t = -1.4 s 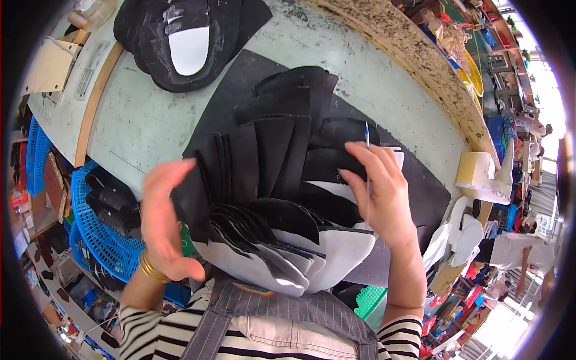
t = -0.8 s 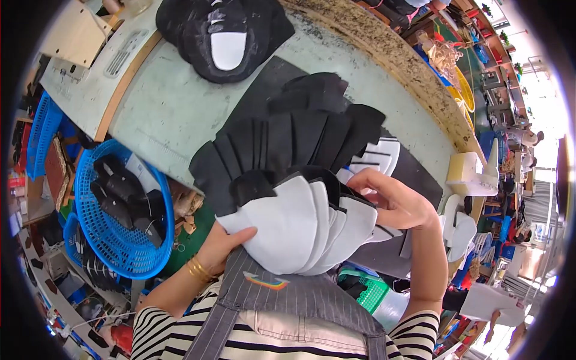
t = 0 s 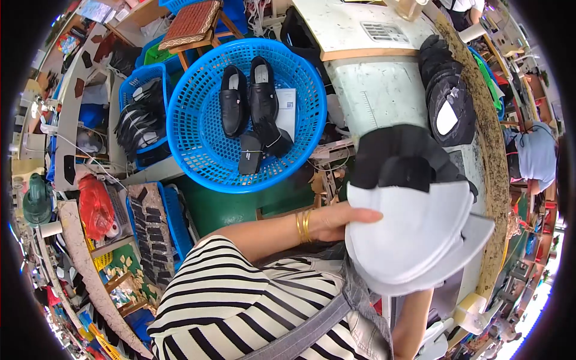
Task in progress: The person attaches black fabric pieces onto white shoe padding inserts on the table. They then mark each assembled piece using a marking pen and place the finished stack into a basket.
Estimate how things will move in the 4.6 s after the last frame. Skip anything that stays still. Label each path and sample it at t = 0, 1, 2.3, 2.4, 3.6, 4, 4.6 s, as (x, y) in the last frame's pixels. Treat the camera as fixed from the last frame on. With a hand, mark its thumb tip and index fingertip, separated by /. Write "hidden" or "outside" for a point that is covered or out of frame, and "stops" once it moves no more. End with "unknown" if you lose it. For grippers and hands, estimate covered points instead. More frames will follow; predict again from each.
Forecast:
large stack of black and white inserts: (409, 207) (219, 127) stops
smaller stack of black and white inserts: (475, 242) (475, 242) (453, 223) (458, 222) (465, 224) (467, 223) (460, 221)
left hand: (379, 218)/(392, 209) (265, 91)/(247, 80) (432, 223)/(440, 216) (440, 227)/(449, 220) (457, 251)/(454, 228) (459, 250)/(457, 228) (460, 254)/(452, 231)
right hand: (444, 233)/(430, 209) (470, 239)/(479, 240) (451, 244)/(454, 237) (451, 240)/(454, 234) (454, 246)/(455, 240) (465, 250)/(465, 244) (456, 249)/(456, 244)

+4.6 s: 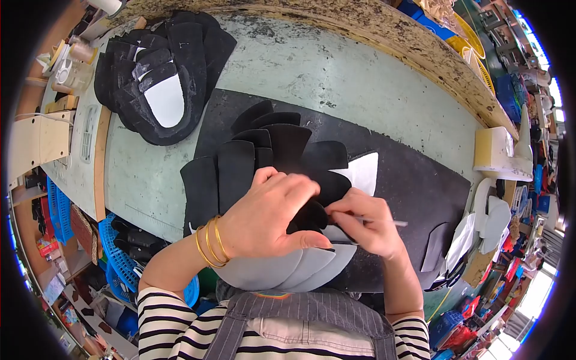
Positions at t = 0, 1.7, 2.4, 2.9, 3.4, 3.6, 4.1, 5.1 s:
smaller stack of black and white inserts: (279, 202) (295, 262) (131, 281) (150, 272) stops
blue-tipped marking pen: (371, 220) (364, 292) (274, 306) (443, 131) (450, 136) stops
black shoe uppers with white toe patch: (162, 93) (162, 93) (162, 93) (162, 93) (162, 93) (162, 93) (145, 147) (216, 343)
left hand: (325, 251)/(298, 210) (270, 279)/(241, 232) (147, 290)/(140, 284) (107, 242)/(101, 241) (136, 96)/(137, 96) (114, 119)/(122, 107) (130, 131)/(121, 121) (147, 278)/(151, 257)
right hand: (340, 212)/(331, 207) (314, 293)/(334, 241) (259, 282)/(253, 266) (440, 144)/(443, 147) (419, 176)/(421, 170) (415, 252)/(418, 249) (442, 259)/(448, 260) (423, 272)/(436, 259)

